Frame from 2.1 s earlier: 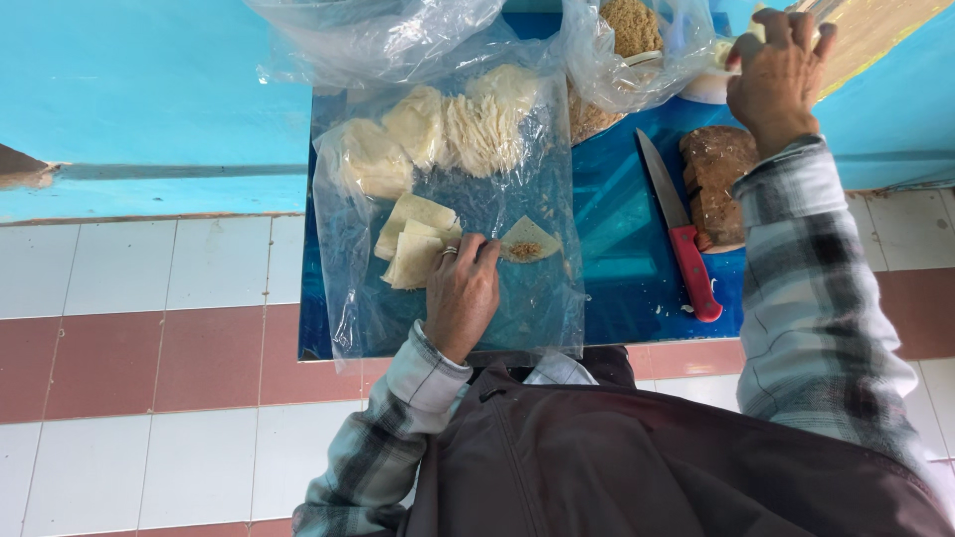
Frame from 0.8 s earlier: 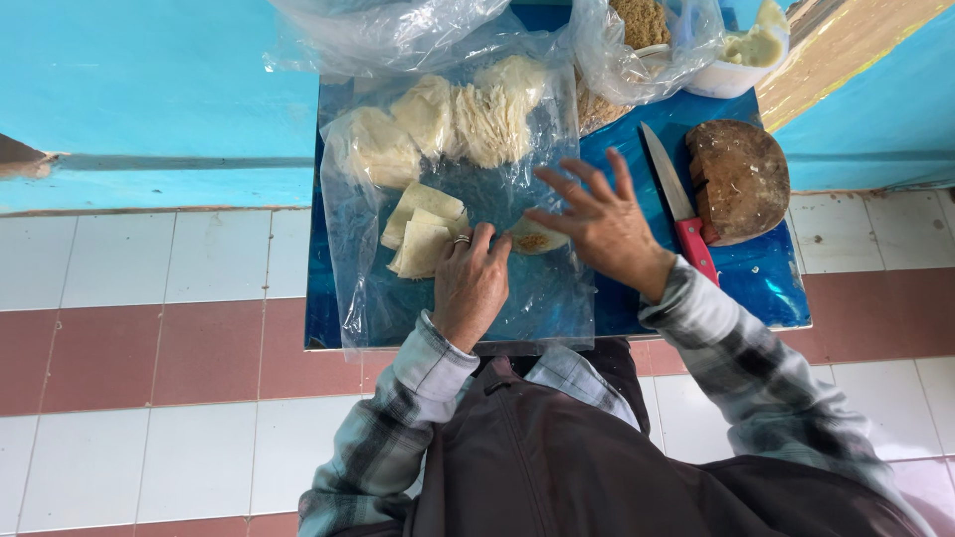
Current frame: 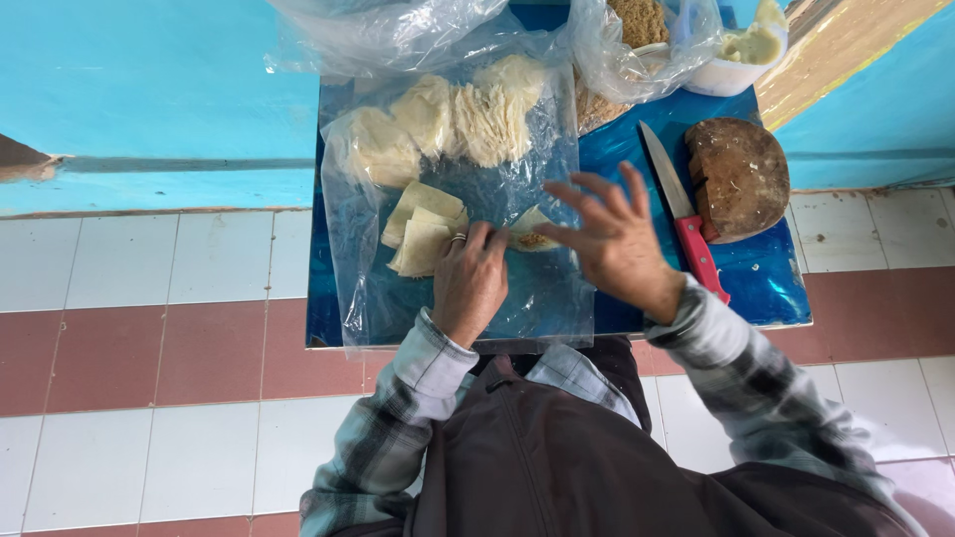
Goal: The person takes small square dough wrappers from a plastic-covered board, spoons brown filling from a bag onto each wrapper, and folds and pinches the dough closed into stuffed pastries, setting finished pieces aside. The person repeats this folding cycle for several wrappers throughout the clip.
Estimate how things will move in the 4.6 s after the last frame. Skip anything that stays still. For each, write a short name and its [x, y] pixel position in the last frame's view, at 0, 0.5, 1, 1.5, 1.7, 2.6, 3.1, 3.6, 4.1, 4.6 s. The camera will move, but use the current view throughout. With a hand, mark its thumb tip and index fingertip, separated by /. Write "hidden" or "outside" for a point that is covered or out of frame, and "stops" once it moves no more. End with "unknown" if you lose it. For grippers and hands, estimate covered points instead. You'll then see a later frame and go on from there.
left hand: [499, 256]/[504, 231] [498, 253]/[504, 237] [502, 238]/[497, 232] [521, 237]/[509, 216] [528, 240]/[522, 225] [525, 244]/[525, 230] [524, 244]/[523, 229] [527, 242]/[527, 224] [523, 248]/[529, 222] [527, 247]/[522, 235]
right hand: [577, 234]/[542, 231] [556, 256]/[529, 239] [561, 246]/[571, 235] [563, 250]/[570, 234] [560, 244]/[569, 235] [559, 247]/[563, 231] [558, 233]/[568, 227] [551, 239]/[556, 229] [545, 251]/[544, 238] [540, 231]/[545, 227]

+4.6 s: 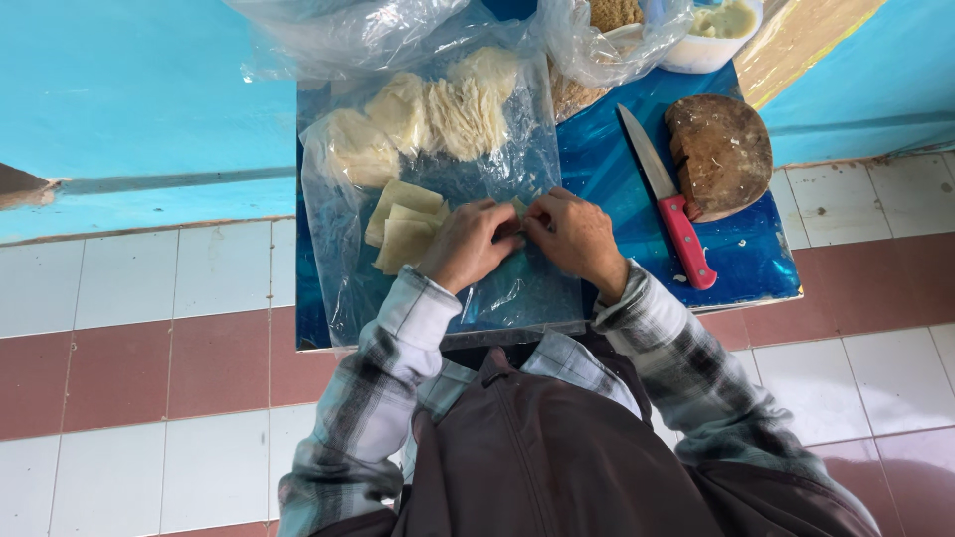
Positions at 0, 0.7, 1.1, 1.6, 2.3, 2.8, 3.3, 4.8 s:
small square dough wrapper: [518, 215] [515, 211] [514, 212] [512, 210] [511, 211] [510, 211] [515, 208] [528, 184]
left hand: [516, 239]/[510, 227] [511, 215]/[501, 201] [507, 229]/[505, 225] [507, 221]/[507, 212] [501, 216]/[506, 214] [499, 211]/[504, 210] [504, 207]/[511, 209] [506, 189]/[510, 180]
right hand: [528, 222]/[533, 218] [522, 230]/[521, 219] [520, 226]/[525, 215] [520, 222]/[523, 214] [515, 220]/[517, 211] [520, 219]/[522, 210] [521, 221]/[527, 210] [527, 200]/[526, 170]

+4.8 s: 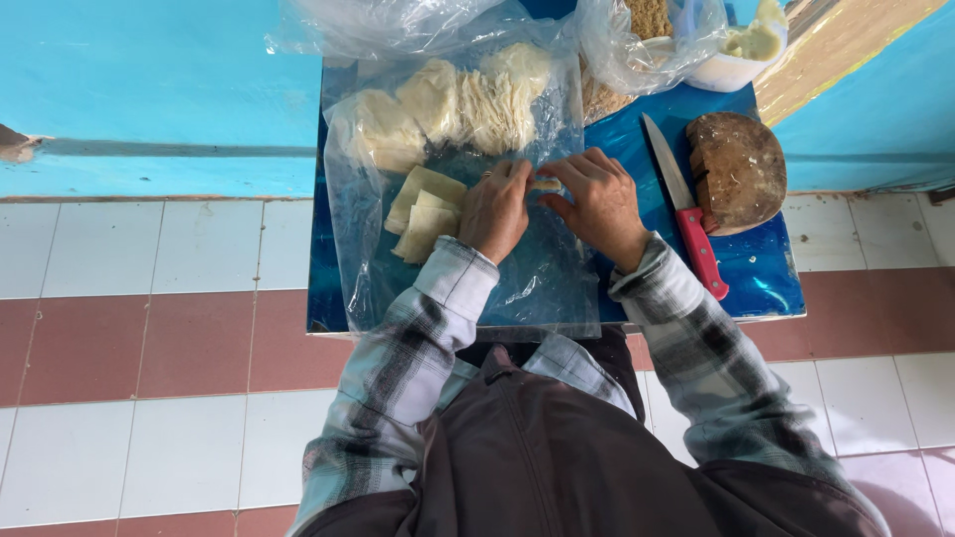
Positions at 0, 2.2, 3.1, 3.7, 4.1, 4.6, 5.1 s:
small square dough wrapper: hidden hidden [435, 223] [437, 226] [538, 215] [600, 227] [531, 288]
clear plastic sheet: [460, 179] [460, 179] [460, 179] [460, 179] [460, 179] [460, 179] [433, 191]
stack of square dough wrappers: [425, 213] [425, 213] [425, 213] [425, 213] [425, 213] [425, 213] [392, 219]
left hand: [520, 188]/[525, 180] [431, 224]/[420, 200] [425, 232]/[427, 210] [429, 227]/[424, 225] [538, 224]/[542, 176] [572, 277]/[569, 233] [306, 229]/[290, 201]

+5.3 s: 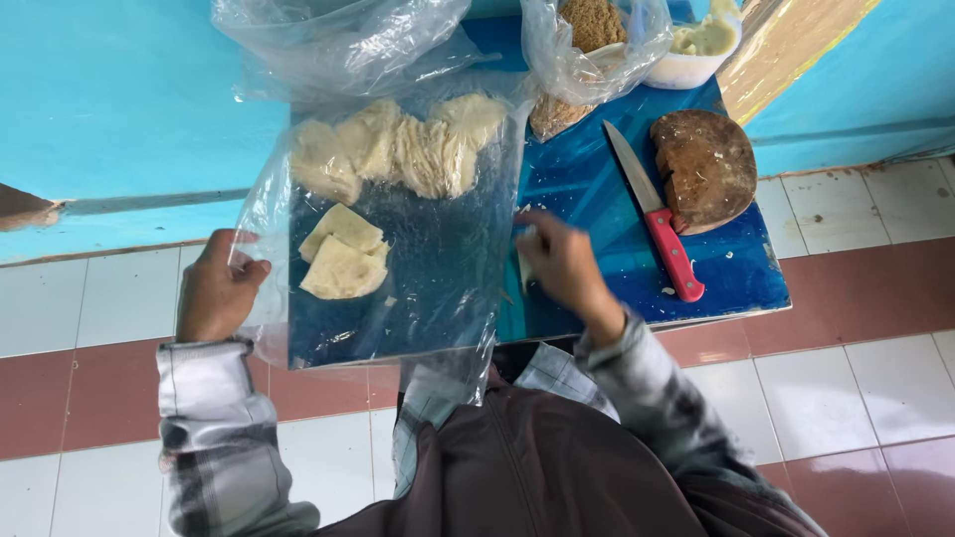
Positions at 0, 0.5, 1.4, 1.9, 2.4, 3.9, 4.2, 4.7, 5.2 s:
small square dough wrapper: [527, 254] [506, 182] [578, 193] [572, 248] [575, 259] [574, 272] stops
clear plastic sheet: [391, 228] [403, 224] [394, 186] stops
stack of square dough wrappers: [345, 254] [365, 255] [365, 210] stops
large pile of pale dough sheets: [397, 148] [405, 148] [400, 109] stops
left hand: [265, 267]/[248, 243] [323, 163]/[288, 146] [550, 333]/[549, 279] [548, 278]/[553, 259] [565, 303]/[568, 273] [554, 297]/[563, 281] [554, 290]/[562, 274] [555, 288]/[563, 273] [559, 296]/[566, 276]
right hand: [519, 243]/[519, 220] [490, 158]/[501, 142] [574, 172]/[574, 149] [586, 247]/[588, 226] [597, 270]/[604, 252] outside [707, 28]/[719, 24] [644, 47]/[644, 36] [603, 72]/[619, 66]

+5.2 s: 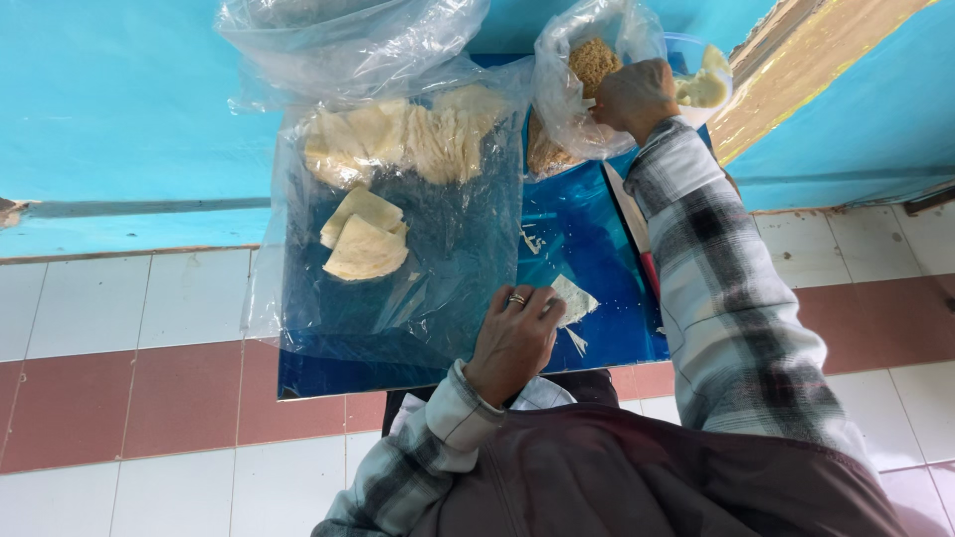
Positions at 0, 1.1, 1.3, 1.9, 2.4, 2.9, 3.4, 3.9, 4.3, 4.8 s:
small pale plastic spoon: [591, 103] [610, 80] [618, 69] [593, 96] [618, 76] [622, 73] [594, 192] [572, 290] [565, 292] [593, 251]
left hand: [551, 326]/[559, 307] [551, 321]/[556, 306] [549, 318]/[556, 304] [549, 323]/[555, 307] [546, 317]/[554, 304] [547, 317]/[554, 304] [543, 312]/[540, 295] [532, 317]/[528, 304] stops
right hand: [596, 109]/[611, 105] [629, 74]/[631, 68] [642, 65]/[638, 62] [608, 81]/[606, 82] [638, 74]/[639, 69] [647, 69]/[646, 65] [621, 186]/[614, 182] [587, 286]/[587, 280] [604, 308]/[580, 285] [630, 261]/[612, 240]

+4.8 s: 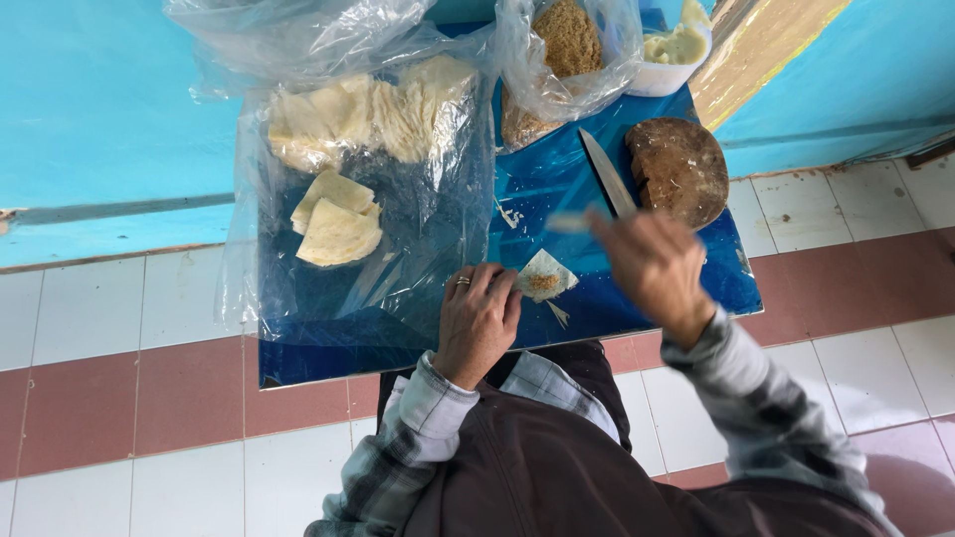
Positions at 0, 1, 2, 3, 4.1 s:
small pale plastic spoon: [573, 222] [572, 58] stops
right hand: [613, 231]/[593, 210] [661, 81]/[663, 57] [593, 251]/[563, 243] [595, 265]/[555, 254] [549, 308]/[518, 286]

